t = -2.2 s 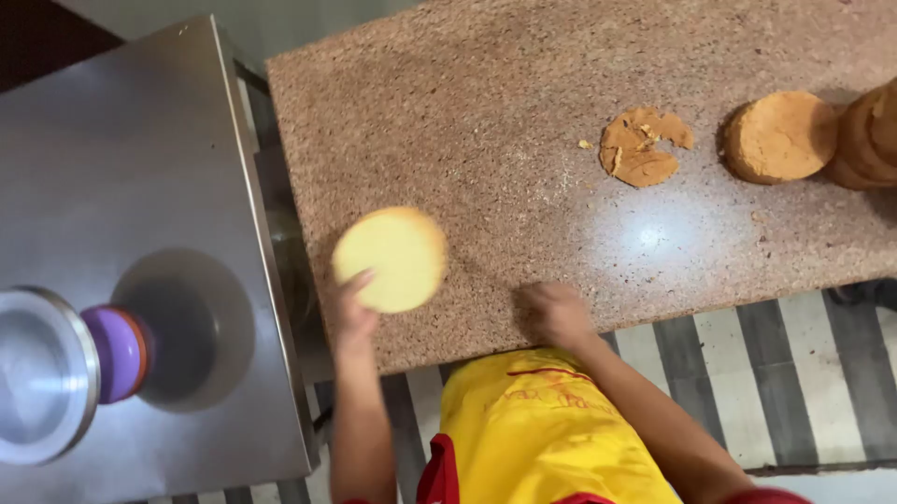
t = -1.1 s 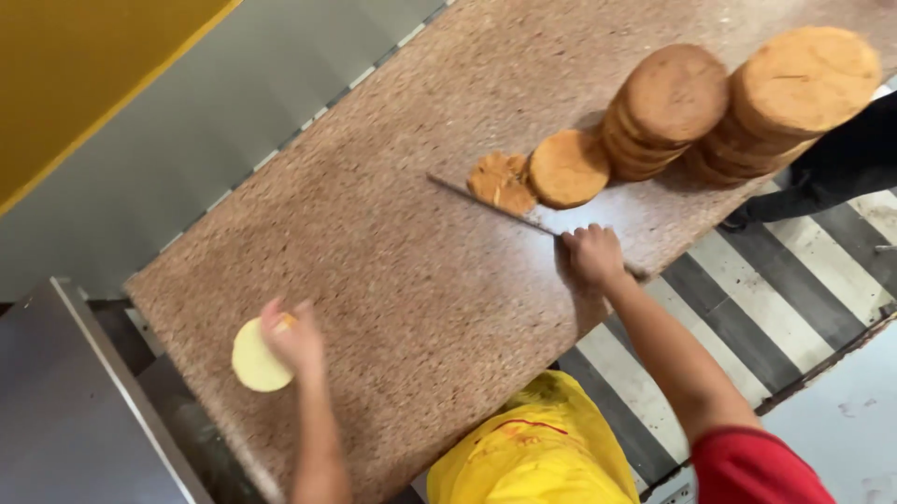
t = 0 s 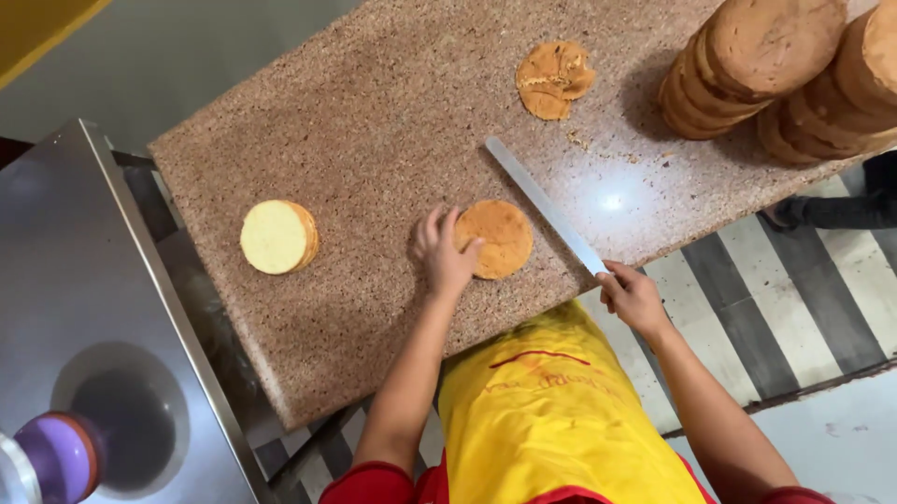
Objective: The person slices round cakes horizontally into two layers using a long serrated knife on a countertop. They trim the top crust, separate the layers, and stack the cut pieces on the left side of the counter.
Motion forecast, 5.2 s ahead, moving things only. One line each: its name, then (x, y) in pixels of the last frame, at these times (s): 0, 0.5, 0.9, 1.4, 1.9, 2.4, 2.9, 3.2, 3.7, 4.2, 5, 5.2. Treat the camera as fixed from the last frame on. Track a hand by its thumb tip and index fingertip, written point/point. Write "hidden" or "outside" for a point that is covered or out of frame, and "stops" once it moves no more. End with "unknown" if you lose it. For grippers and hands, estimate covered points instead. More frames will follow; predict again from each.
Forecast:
long serrated knife: (568, 235) (519, 256) (496, 258) (513, 305) (532, 324) (577, 306) (510, 267) (553, 299) (511, 299) (579, 266) (520, 257) (564, 287)
golden round sponge cake: (493, 239) (483, 242) (483, 242) (483, 242) (483, 242) (483, 242) (489, 241) (499, 245) (511, 244) (511, 244) (513, 236) (509, 233)
round golden cake crust: hidden hidden hidden hidden (495, 234) (554, 100) stops
thin pale cake layer: hidden hidden hidden hidden hidden hidden hidden hidden (503, 243) (417, 171) stops
left hand: (480, 241)/(453, 207) (507, 245)/(477, 199) (512, 246)/(480, 198) (511, 253)/(479, 204) (482, 237)/(486, 218) (515, 247)/(510, 217) (499, 220)/(475, 199) (509, 247)/(500, 212) (520, 241)/(500, 200) (502, 233)/(495, 188) (509, 227)/(481, 201) (508, 235)/(503, 206)
right hand: (600, 274)/(597, 265) (549, 294)/(549, 287) (531, 294)/(529, 286) (554, 338)/(552, 334) (553, 336)/(549, 324) (609, 341)/(606, 336) (542, 295)/(540, 290) (588, 325)/(588, 316) (554, 325)/(549, 319) (616, 306)/(618, 301) (556, 283)/(553, 279) (598, 314)/(595, 309)

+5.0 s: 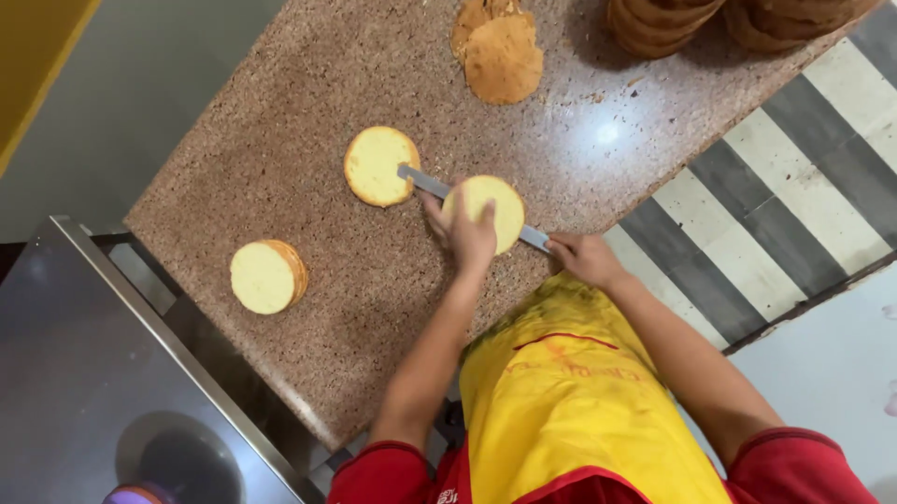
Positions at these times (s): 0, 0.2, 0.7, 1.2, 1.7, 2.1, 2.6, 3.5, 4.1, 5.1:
long serrated knife: (512, 227) (564, 246) (557, 258) (579, 213) (640, 232) (601, 261) (591, 238) (531, 104) (570, 117) (583, 177)
golden round sponge cake: (485, 216) (483, 212) (481, 213) (481, 213) (481, 213) (482, 213) (490, 219) (236, 297) (264, 282) (264, 282)
dark-crusted round sponge cake: hidden hidden outside outside outside outside outside outside outside (515, 175)
broken golden cake crust: (481, 17) (481, 17) (481, 17) (481, 17) (481, 17) (481, 17) (481, 17) (481, 17) (519, 31) outside
round golden cake crust: (503, 60) (503, 60) (503, 60) (503, 60) (503, 60) (503, 60) (503, 60) (503, 60) (540, 64) (538, 1)
thin pale cake layer: (383, 165) (383, 165) (383, 165) (386, 144) (483, 205) (479, 213) (488, 225) (222, 302) (255, 285) (255, 285)
left hand: (489, 202)/(456, 181) (491, 209)/(480, 180) (500, 204)/(487, 181) (388, 141)/(332, 132) (500, 230)/(502, 218) (500, 224)/(480, 206) (486, 209)/(469, 191) (280, 270)/(277, 259) (284, 308)/(303, 308) (480, 189)/(459, 183)
right hand: (554, 245)/(551, 241) (604, 267)/(601, 262) (601, 276)/(599, 266) (631, 243)/(631, 245) (667, 289)/(673, 279) (637, 297)/(627, 284) (633, 280)/(620, 268) (560, 129)/(560, 129) (597, 134)/(592, 134) (619, 209)/(619, 193)

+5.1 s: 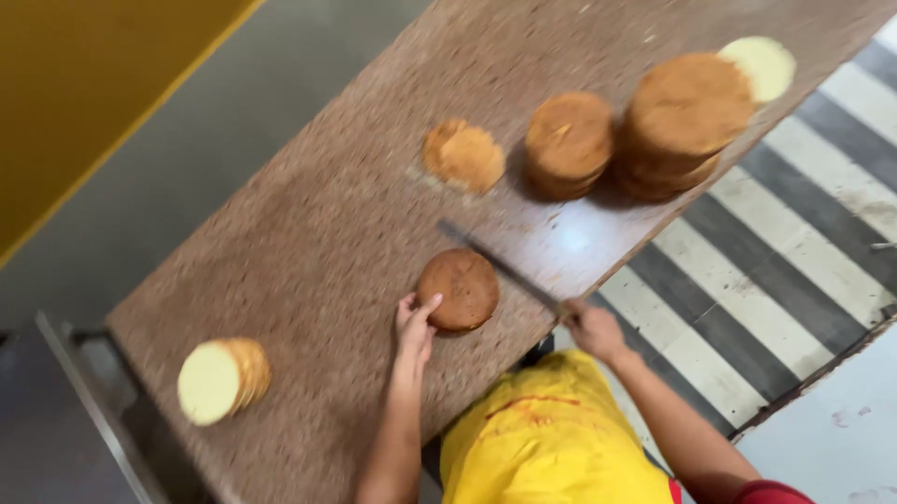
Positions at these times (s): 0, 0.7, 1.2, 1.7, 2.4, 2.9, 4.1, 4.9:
long serrated knife: (533, 290) (535, 322) (497, 304) (518, 337) (463, 346) (501, 377) (480, 312) (445, 357)
dark-crusted round sponge cake: (457, 290) (437, 308) (437, 308) (437, 308) (437, 308) (437, 308) (455, 298) (459, 300)
dark brown domed cake crust: hidden hidden hidden hidden hidden (460, 291) (464, 162) (464, 162)
left hand: (438, 297)/(422, 290) (493, 298)/(465, 257) (496, 290)/(455, 248) (493, 293)/(459, 253) (491, 301)/(460, 262) (457, 290)/(457, 279) (459, 296)/(444, 272) (466, 290)/(424, 260)
right hand: (565, 320)/(565, 305) (566, 357)/(565, 345) (535, 340)/(531, 328) (555, 365)/(550, 354) (501, 359)/(494, 351) (524, 386)/(517, 373) (510, 326)/(506, 319) (485, 363)/(479, 356)

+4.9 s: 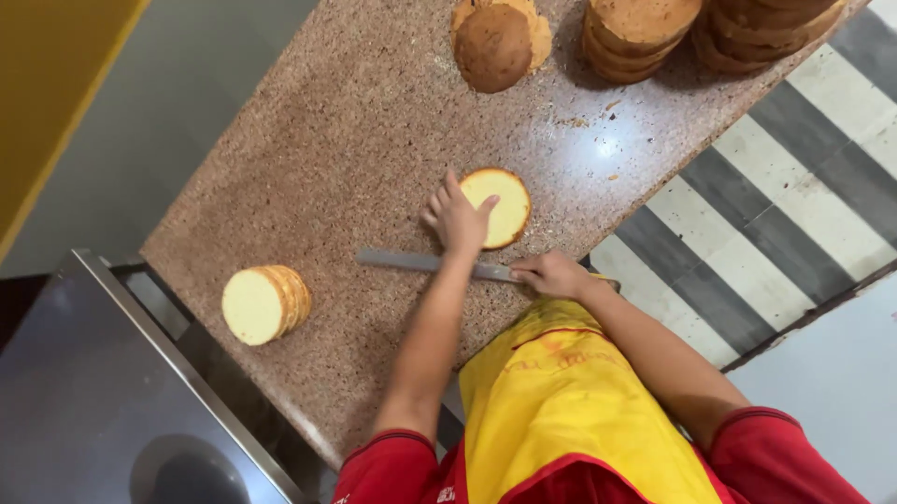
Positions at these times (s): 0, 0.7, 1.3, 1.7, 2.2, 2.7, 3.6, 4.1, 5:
long serrated knife: (476, 270) (578, 242) (523, 223) (525, 237) (520, 267) (645, 216) (606, 247) (518, 245) (462, 150)
dark-crusted round sponge cake: (492, 209) (492, 209) (501, 204) (503, 199) (499, 205) (499, 205) (504, 205) (335, 242) (248, 294)
brown-rimmed thin cake layer: (492, 207) (383, 172) (383, 172) (383, 172) (342, 177) (452, 189) (490, 213) (308, 263) (239, 296)
left hand: (496, 198)/(448, 169) (516, 201)/(500, 175) (502, 199)/(479, 174) (510, 192)/(494, 171) (384, 172)/(327, 170) (492, 215)/(496, 196) (501, 201)/(477, 187) (355, 233)/(334, 220) (251, 324)/(260, 316)
right hand: (519, 274)/(512, 267) (611, 270)/(608, 262) (561, 247)/(557, 241) (565, 257)/(561, 246) (566, 284)/(565, 274) (656, 271)/(665, 251) (632, 277)/(614, 266) (553, 264)/(546, 254) (492, 168)/(485, 160)

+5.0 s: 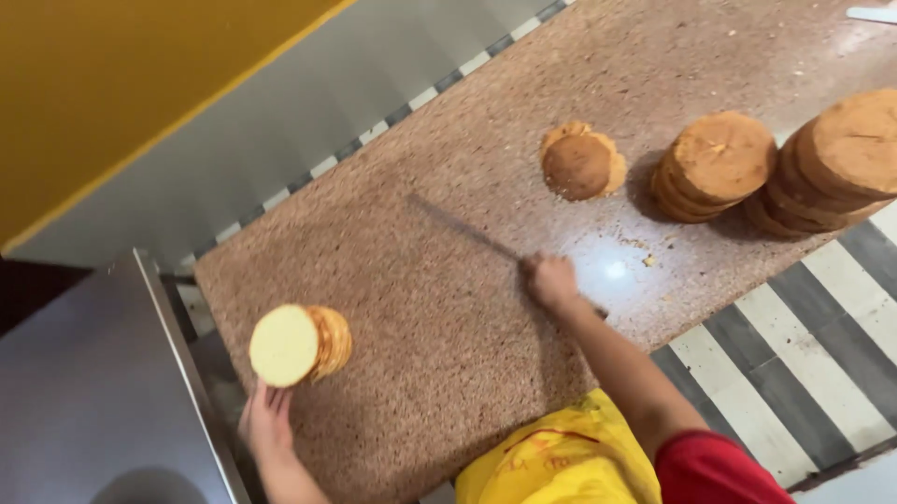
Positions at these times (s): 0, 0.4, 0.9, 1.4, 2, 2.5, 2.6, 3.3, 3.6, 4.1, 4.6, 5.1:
long serrated knife: (507, 253) (564, 244) (599, 261) (628, 291) (632, 346) (569, 324) (549, 310) (570, 377) (576, 368) (625, 347) (572, 312) (563, 312)
dark-crusted round sponge cake: (290, 346) (309, 337) stops
light brown round sponge cake: (722, 157) (722, 157) (719, 166) (552, 294) (542, 297) (542, 297) (542, 297) (542, 297) (542, 297) (542, 297) (554, 290) (566, 281)
half-moon cake crust piece: hidden hidden hidden hidden hidden hidden hidden hidden (550, 280) (609, 186) stops
brown-rimmed thin cake layer: (283, 346) (302, 337) stops
left hand: (258, 382)/(265, 377) (470, 322)/(459, 313) (700, 177)/(655, 165) (536, 292)/(507, 276) (569, 305)/(542, 261) (575, 303)/(533, 259) (576, 303)/(531, 259) (572, 304)/(536, 263) (547, 291)/(531, 279) (576, 302)/(568, 275) (555, 269)/(528, 255) (567, 289)/(555, 267)
right hand: (533, 274)/(526, 266) (593, 275)/(588, 275) (633, 296)/(633, 287) (641, 315)/(634, 309) (672, 385)/(672, 371) (598, 355)/(594, 345) (581, 338)/(577, 324) (609, 396)/(603, 385) (609, 379)/(602, 368) (657, 380)/(655, 373) (606, 338)/(601, 330) (602, 337)/(598, 332)

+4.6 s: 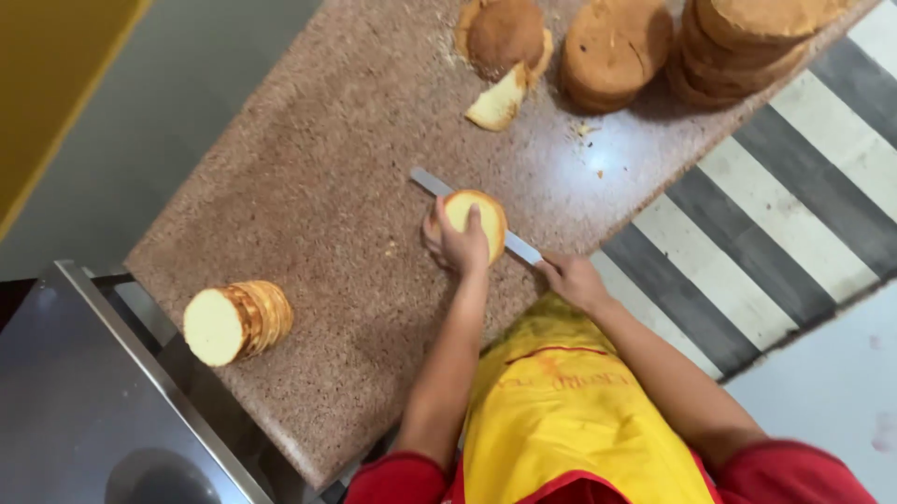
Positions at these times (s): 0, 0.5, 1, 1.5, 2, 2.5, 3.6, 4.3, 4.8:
long serrated knife: (507, 239) (499, 240) (495, 267) (580, 245) (527, 245) (539, 249) (519, 289) (601, 244) (606, 258)
light brown round sponge cake: (468, 228) (473, 220) (481, 232) (481, 232) (478, 234) (481, 228) (490, 207) (490, 207) (499, 199)
golden-rimmed thin cake layer: hidden hidden (484, 224) (376, 201) (376, 201) (376, 201) (355, 194) (484, 198) (494, 202)
left hand: (475, 200)/(444, 190) (492, 219)/(478, 196) (492, 212)/(453, 183) (464, 219)/(451, 186) (491, 217)/(467, 201) (496, 225)/(476, 198) (404, 184)/(361, 173) (521, 228)/(512, 208) (489, 200)/(460, 187)
right hand: (543, 261)/(540, 252) (539, 260)/(538, 254) (534, 284)/(529, 274) (609, 267)/(609, 257) (564, 279)/(564, 273) (574, 269)/(574, 261) (558, 303)/(557, 293) (616, 287)/(631, 265) (637, 286)/(618, 279)

